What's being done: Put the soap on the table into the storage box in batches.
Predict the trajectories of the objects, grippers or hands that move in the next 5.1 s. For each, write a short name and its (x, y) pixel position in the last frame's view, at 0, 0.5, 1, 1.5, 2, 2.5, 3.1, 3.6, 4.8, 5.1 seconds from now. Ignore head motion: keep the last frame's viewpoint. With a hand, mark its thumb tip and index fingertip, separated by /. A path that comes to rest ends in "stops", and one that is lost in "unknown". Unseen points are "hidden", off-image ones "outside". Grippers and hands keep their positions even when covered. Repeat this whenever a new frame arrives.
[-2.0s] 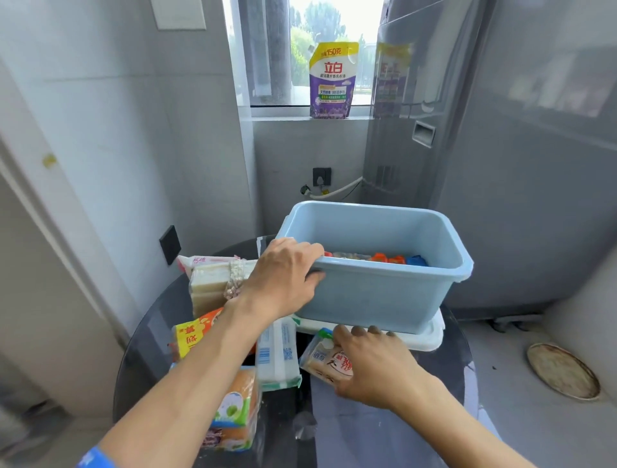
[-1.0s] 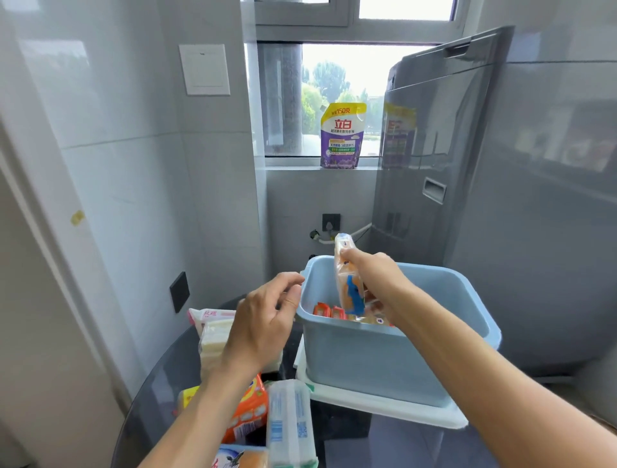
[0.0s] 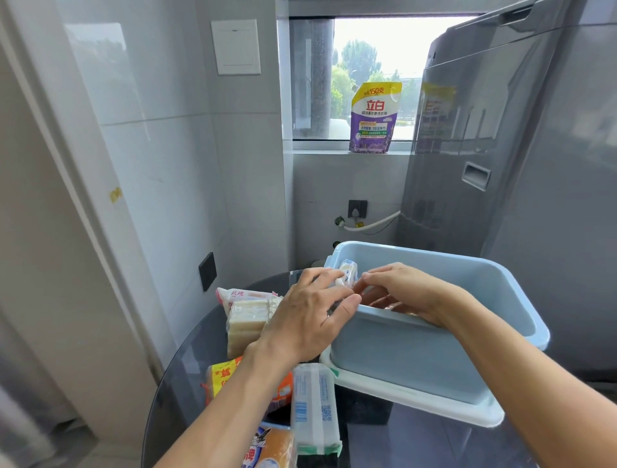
orange Tide soap pack: (231, 378) (231, 378) (231, 378) (264, 382) (237, 320) (304, 274) (398, 273) (387, 287) stops
amber soap pack with blue-green label: (270, 448) (270, 448) (270, 448) (241, 467) (291, 413) (449, 233) (473, 255) (450, 272) (433, 291) (436, 293)
left hand: (355, 296)/(359, 296) (355, 291)/(356, 283) (278, 311)/(278, 289) (277, 403)/(274, 346) (256, 301)/(256, 295) (313, 245)/(322, 247) (418, 254)/(380, 246) (400, 284)/(369, 265) (378, 280)/(382, 266) (364, 269)/(370, 269)
right hand: (362, 277)/(352, 300) (386, 267)/(377, 235) (315, 378)/(305, 359) outside/(246, 419) (311, 400)/(308, 391) (481, 238)/(453, 244) (486, 247)/(476, 252) (459, 263)/(454, 262) (430, 301)/(426, 290) (432, 301)/(421, 295)

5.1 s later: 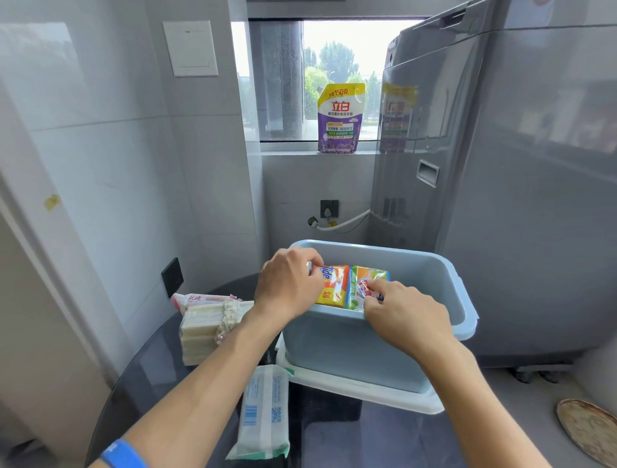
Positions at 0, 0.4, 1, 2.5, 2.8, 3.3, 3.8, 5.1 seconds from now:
orange Tide soap pack: (332, 286) (321, 277) stops
amber soap pack with blue-green label: (367, 288) (344, 294) (344, 294) (385, 299) (372, 275) (363, 274) (307, 299) (307, 299)
bundle of cream soap bars in tied plastic: (212, 329) (212, 329) (209, 338) (457, 239) (435, 268) (417, 285) (406, 288) (323, 339)
light blue storage box: (374, 315) (374, 315) (374, 315) (374, 315) (374, 315) (374, 315) (374, 315) (350, 330)
white storage box lid: (362, 388) (362, 388) (362, 388) (362, 388) (362, 388) (362, 388) (362, 388) (370, 438)
left hand: (313, 268)/(321, 267) (242, 299)/(234, 273) (226, 353)/(203, 315) (415, 271)/(420, 274) (410, 307)/(388, 319) (400, 308)/(381, 308) (408, 321)/(397, 300) (330, 319)/(329, 288)
right hand: (376, 296)/(369, 290) (338, 307)/(341, 285) (310, 340)/(304, 300) (461, 216)/(467, 218) (436, 240)/(454, 244) (439, 263)/(458, 289) (426, 282)/(415, 262) (433, 320)/(417, 326)

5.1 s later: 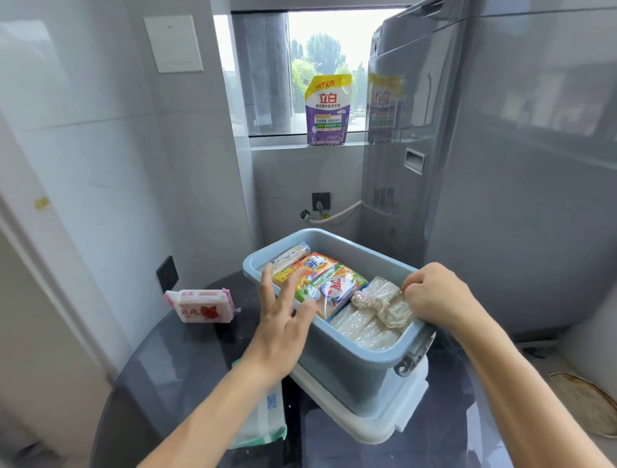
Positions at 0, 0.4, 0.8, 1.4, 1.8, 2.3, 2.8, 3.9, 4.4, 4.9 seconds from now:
orange Tide soap pack: (307, 268) (307, 268) (307, 268) (299, 262) stops
amber soap pack with blue-green label: (334, 289) (334, 289) (334, 289) (334, 289) (334, 289) (334, 289) (334, 289) (288, 276) (293, 277) (281, 288)
white soap bar in green-edged wrapper: (262, 412) (262, 412) (262, 412) (262, 412) (262, 412) (234, 409) (199, 254) (323, 242) (330, 252) (338, 263)
light blue storage box: (342, 314) (325, 318) stops
white storage box lid: (364, 413) (334, 416) (332, 416) (326, 418) stops
left hand: (321, 304)/(320, 275) (277, 286)/(274, 253) (276, 300)/(283, 265) (273, 299)/(282, 261) (275, 289)/(280, 261) (274, 383)/(244, 376) (213, 228)/(212, 229) (297, 287)/(308, 282) (294, 289)/(310, 286) (221, 288)/(232, 264)
right hand: (420, 300)/(406, 307) (380, 317)/(378, 325) (384, 322)/(365, 325) (310, 248)/(313, 259) (301, 251)/(305, 271) (298, 289)/(293, 294) (285, 280)/(282, 252) (328, 250)/(341, 256) (331, 249)/(330, 258) (334, 246)/(324, 264)

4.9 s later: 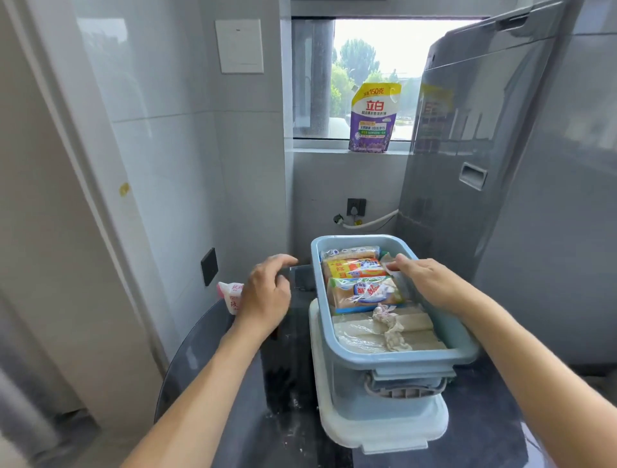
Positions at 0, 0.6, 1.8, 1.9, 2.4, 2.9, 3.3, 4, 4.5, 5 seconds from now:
amber soap pack with blue-green label: (364, 291) (364, 291) (364, 291) (364, 291) (364, 291) (364, 291) (381, 293) (382, 292) (408, 273) (378, 260)
bundle of cream soap bars in tied plastic: (388, 330) (388, 330) (415, 334) (412, 333) (393, 332) (384, 331) stops
pink and white wrapped soap bar: (231, 296) (266, 269) (465, 293) (468, 296) (488, 310) (468, 394) stops
left hand: (279, 286)/(289, 264) (264, 267)/(255, 266) (425, 322)/(437, 321) (419, 321)/(433, 319) (380, 320)/(379, 307) (362, 325)/(365, 304) (354, 313)/(360, 271) (350, 316)/(359, 280) (380, 290)/(362, 253) (359, 263)/(341, 226)
right hand: (396, 256)/(382, 273) (421, 267)/(405, 272) (439, 275)/(438, 243) (440, 273)/(439, 241) (492, 303)/(479, 299) (476, 321)/(468, 312) (412, 312)/(405, 308) (423, 308)/(409, 304) (422, 295)/(412, 266) (376, 270)/(383, 229)

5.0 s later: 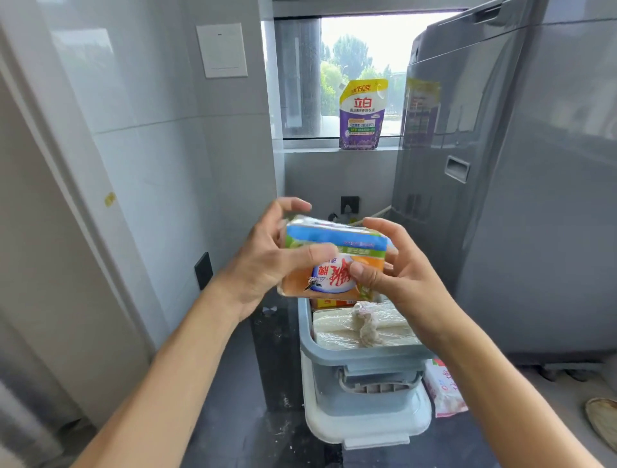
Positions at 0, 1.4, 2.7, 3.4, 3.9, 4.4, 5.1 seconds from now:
amber soap pack with blue-green label: (334, 259) (300, 251) (318, 252) (375, 314) (352, 332) stops
bundle of cream soap bars in tied plastic: (364, 326) (366, 324) (359, 301) (357, 294) (356, 287) (361, 290) (347, 294)
left hand: (333, 261)/(317, 226) (292, 230)/(302, 234) (306, 233)/(319, 236) (367, 289)/(359, 292) (341, 314)/(349, 308) (394, 300)/(406, 293) (396, 307)/(388, 309)
right hand: (350, 268)/(359, 227) (331, 289)/(334, 295) (361, 260)/(366, 268) (370, 271)/(386, 300) (354, 307)/(363, 304) (395, 307)/(385, 278) (417, 310)/(385, 275)

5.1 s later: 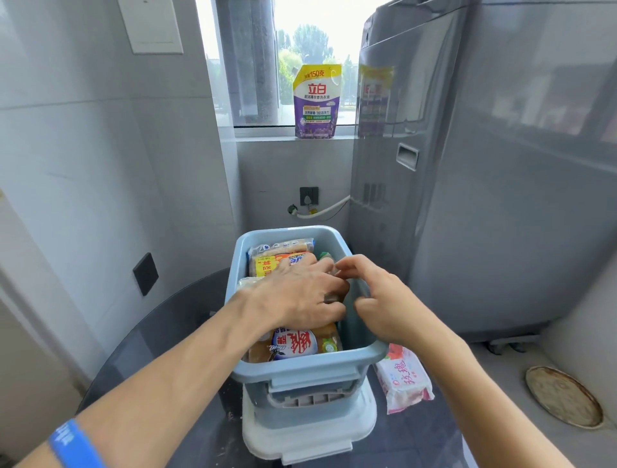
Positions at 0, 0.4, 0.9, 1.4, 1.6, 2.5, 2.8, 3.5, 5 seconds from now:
pink and white wrapped soap bar: (403, 377) (403, 377) (404, 311) (347, 282) (339, 291) (342, 306) (343, 309) (354, 315) (344, 302)
left hand: (344, 304)/(337, 306) (342, 298)/(346, 288) (311, 295)/(338, 277) (329, 293)/(337, 284) (331, 292)/(338, 286) (320, 290)/(324, 272) (319, 288)/(326, 276) (314, 284)/(321, 262) (298, 313)/(302, 284)
right hand: (366, 306)/(332, 270) (388, 317)/(397, 322) (402, 297)/(393, 306) (338, 268)/(360, 273) (325, 274)/(345, 268) (328, 301)/(349, 290) (323, 281)/(348, 283) (331, 279)/(324, 251) (323, 286)/(325, 265)

